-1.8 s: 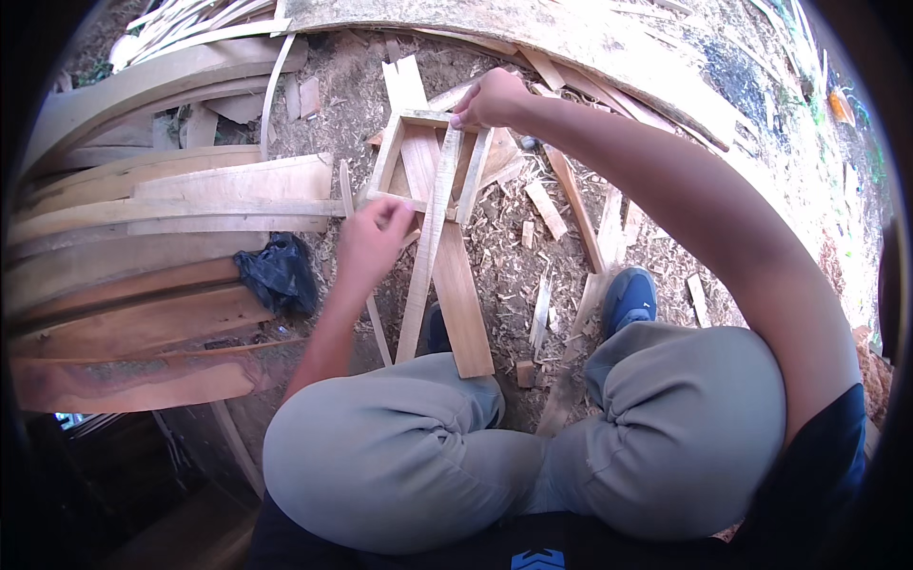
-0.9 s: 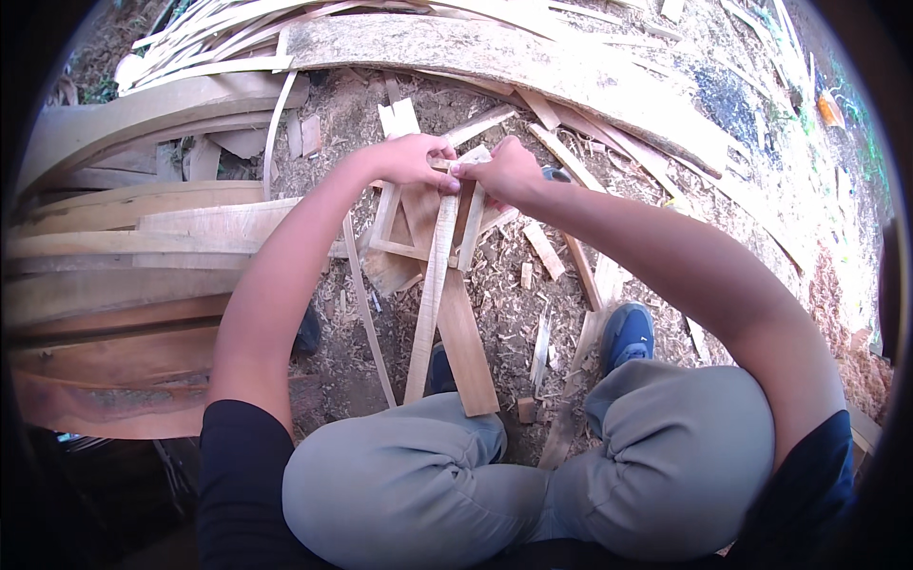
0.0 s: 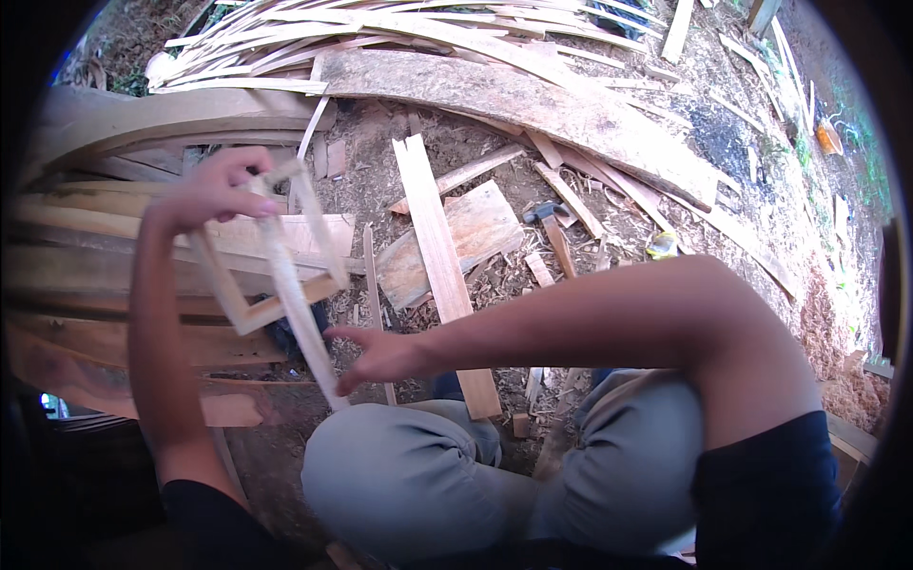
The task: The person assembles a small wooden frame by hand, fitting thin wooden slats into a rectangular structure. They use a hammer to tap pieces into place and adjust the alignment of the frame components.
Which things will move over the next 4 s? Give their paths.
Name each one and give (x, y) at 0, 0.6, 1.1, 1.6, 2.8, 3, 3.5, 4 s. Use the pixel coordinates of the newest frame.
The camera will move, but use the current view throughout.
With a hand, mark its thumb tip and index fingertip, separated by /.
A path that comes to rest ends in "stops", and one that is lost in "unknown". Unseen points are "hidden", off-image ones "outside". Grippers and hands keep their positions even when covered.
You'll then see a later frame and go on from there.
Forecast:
small rectangular wooden frame: (268, 245) hidden hidden (307, 58) (439, 256) stops
long thin wooden slat: (297, 306) (84, 257) hidden hidden (499, 213) (502, 218) stops
left hand: (264, 211)/(264, 182) (65, 343)/(68, 317) (119, 353)/(126, 345) (218, 56)/(238, 66) (401, 258)/(391, 251) (394, 257)/(386, 251) stops
right hand: (337, 387)/(328, 342) (31, 275)/(45, 240) (606, 349)/(608, 328) outside (522, 210)/(521, 195) (521, 217)/(522, 199) (518, 227)/(525, 209) (478, 221)/(494, 223)

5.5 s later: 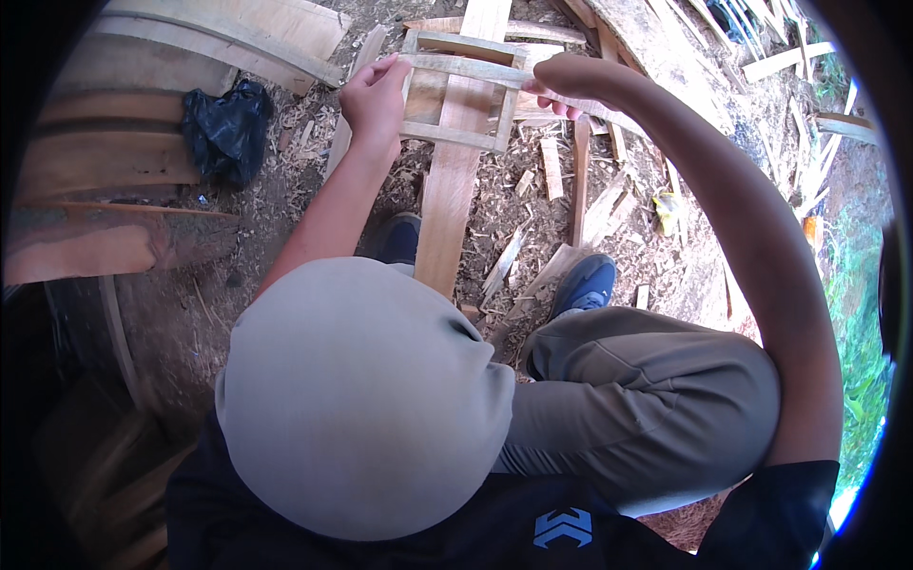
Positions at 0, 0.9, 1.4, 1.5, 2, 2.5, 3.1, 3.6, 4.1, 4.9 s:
long thin wooden slat: (564, 93) (575, 104) (584, 108) (587, 108) (584, 110) (591, 117) (645, 157) (655, 178) (663, 151) (634, 129)
claw hammer with wooden handle: (581, 168) (581, 168) (581, 168) (581, 168) (579, 159) (583, 154) (605, 209) (603, 252) (630, 235) (602, 144)
left hand: (407, 63)/(400, 57) (404, 62)/(399, 58) (399, 65)/(394, 63) (402, 65)/(398, 62) (398, 66)/(394, 63) (399, 46)/(397, 44) (530, 81)/(501, 75) (553, 148)/(569, 117) (565, 99)/(561, 79) (539, 79)/(481, 61)
right hand: (519, 79)/(544, 102) (519, 86)/(541, 107) (571, 198)/(572, 202) (589, 190)/(593, 176) (578, 200)/(583, 187) (578, 186)/(593, 176) (623, 258)/(627, 254) (622, 308)/(624, 290) (631, 287)/(633, 271) (615, 186)/(611, 174)

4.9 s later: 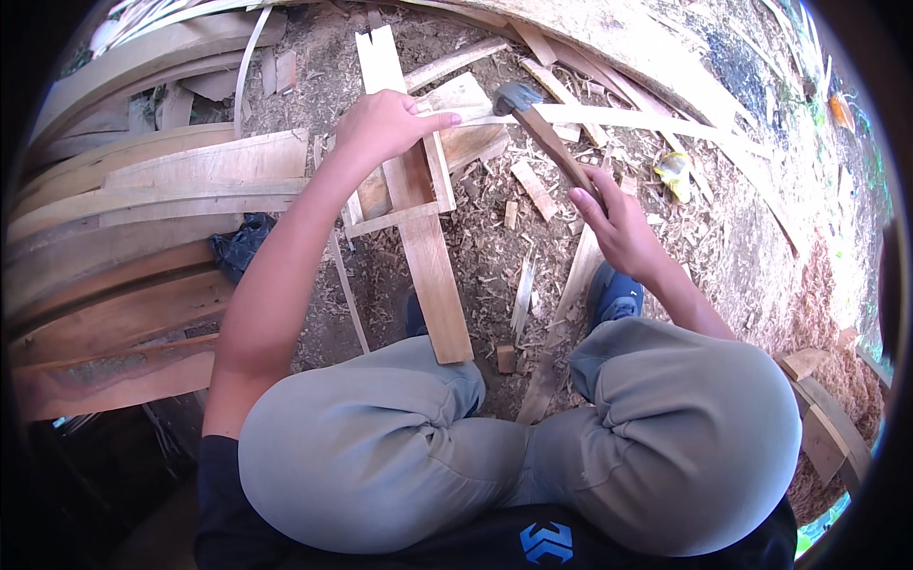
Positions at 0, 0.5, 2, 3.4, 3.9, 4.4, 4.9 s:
long thin wooden slat: (578, 114) (578, 89) (563, 115) (584, 114) (562, 112) (591, 113) (580, 113)
claw hammer with wooden handle: (553, 148) (554, 107) (477, 135) (509, 123) (495, 133) (507, 161) (488, 133)
left hand: (458, 120)/(401, 133) (454, 86)/(406, 98) (450, 116)/(406, 127) (448, 110)/(405, 126) (450, 114)/(412, 132) (458, 110)/(416, 124) (448, 112)/(420, 125)
right hand: (576, 191)/(575, 175) (581, 156)/(580, 154) (574, 165)/(584, 178) (581, 159)/(592, 174) (587, 165)/(593, 170) (578, 183)/(594, 188) (576, 165)/(588, 174)

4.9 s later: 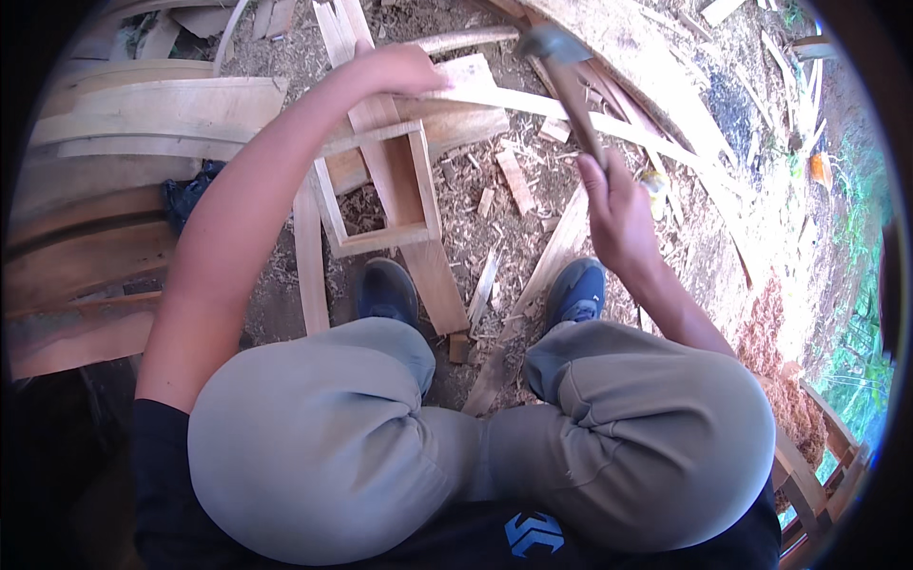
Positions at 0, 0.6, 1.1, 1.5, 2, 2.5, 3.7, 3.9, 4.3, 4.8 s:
long thin wooden slat: (585, 117) (588, 119) (605, 119) (597, 120) (588, 110) (585, 106) (590, 99) stops
claw hammer with wooden handle: (575, 104) (548, 128) (569, 130) (553, 139) (573, 106) (573, 103) (570, 74) (553, 84) (557, 91) (544, 108)
left hand: (454, 85)/(419, 93) (457, 81)/(425, 83) (461, 87)/(432, 84) (461, 83)/(433, 84) (451, 66)/(415, 78) (454, 69)/(411, 82) (446, 72)/(410, 80) (441, 72)/(404, 77) (447, 75)/(412, 79) (450, 77)/(414, 73)
right hand: (581, 164)/(587, 176) (574, 174)/(584, 184) (578, 175)/(589, 183) (575, 173)/(588, 183) (574, 152)/(584, 169) (565, 156)/(573, 164) (567, 136)/(578, 154) (571, 131)/(580, 151) (572, 144)/(582, 156) (567, 144)/(580, 155)

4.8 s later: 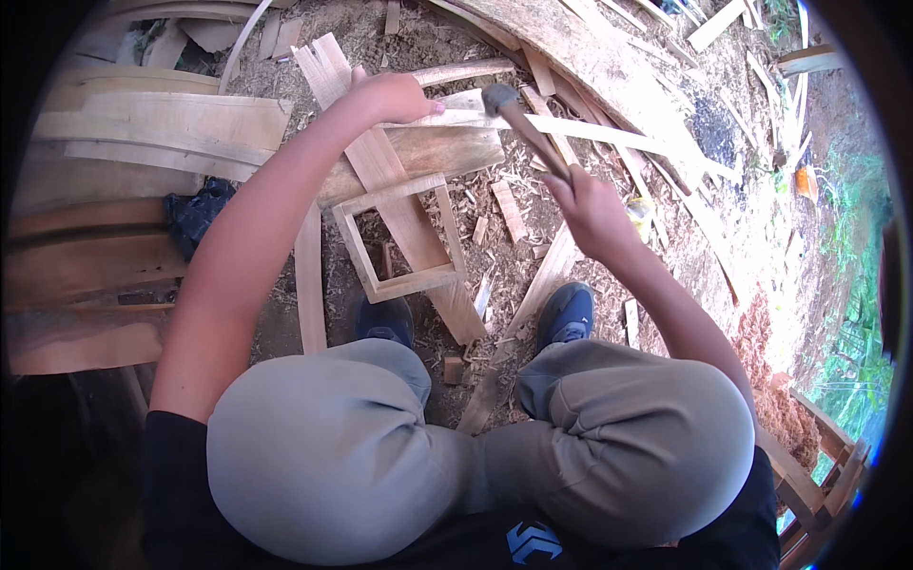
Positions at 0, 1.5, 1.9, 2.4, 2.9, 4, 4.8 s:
claw hammer with wooden handle: (534, 140) (540, 145) (562, 135) (548, 146) (568, 128) (540, 130) (552, 143)
left hand: (445, 108)/(409, 102) (444, 130)/(404, 134) (446, 129)/(420, 134) (447, 132)/(418, 135) (450, 129)/(423, 134) stops
right hand: (555, 174)/(567, 183) (547, 190)/(557, 181) (548, 183)/(559, 180) (550, 183)/(564, 185) (556, 179)/(569, 179) (544, 174)/(559, 169) (551, 188)/(565, 192)

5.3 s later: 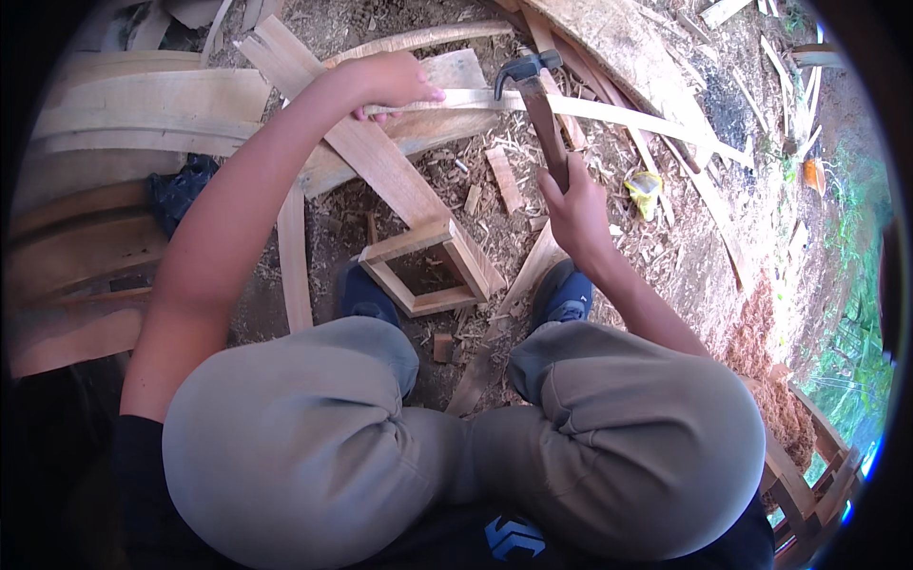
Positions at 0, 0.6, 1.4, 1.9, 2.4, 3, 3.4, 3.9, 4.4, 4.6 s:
long thin wooden slat: (581, 108) (585, 102) (567, 108) (606, 115) (593, 230) (588, 232) (596, 226) (619, 216) (598, 221) (598, 222)
claw hammer with wooden handle: (544, 123) (567, 223) (558, 238) stops
left hand: (441, 95)/(412, 95) (431, 85)/(384, 92) (368, 80)/(342, 72) (407, 109)/(390, 96) (518, 284)/(532, 267) (509, 327)/(523, 321) (508, 328)/(523, 327) (512, 320)/(526, 316) (509, 322)/(520, 319) (506, 323)/(518, 319)
right hand: (543, 167)/(559, 170) (588, 257)/(599, 247) (502, 109)/(510, 103) (600, 115)/(604, 138) (581, 215)/(582, 237) (575, 215)/(582, 247) (577, 205)/(587, 236) (614, 224)/(619, 220) (600, 241)/(593, 194) (603, 237)/(603, 201)

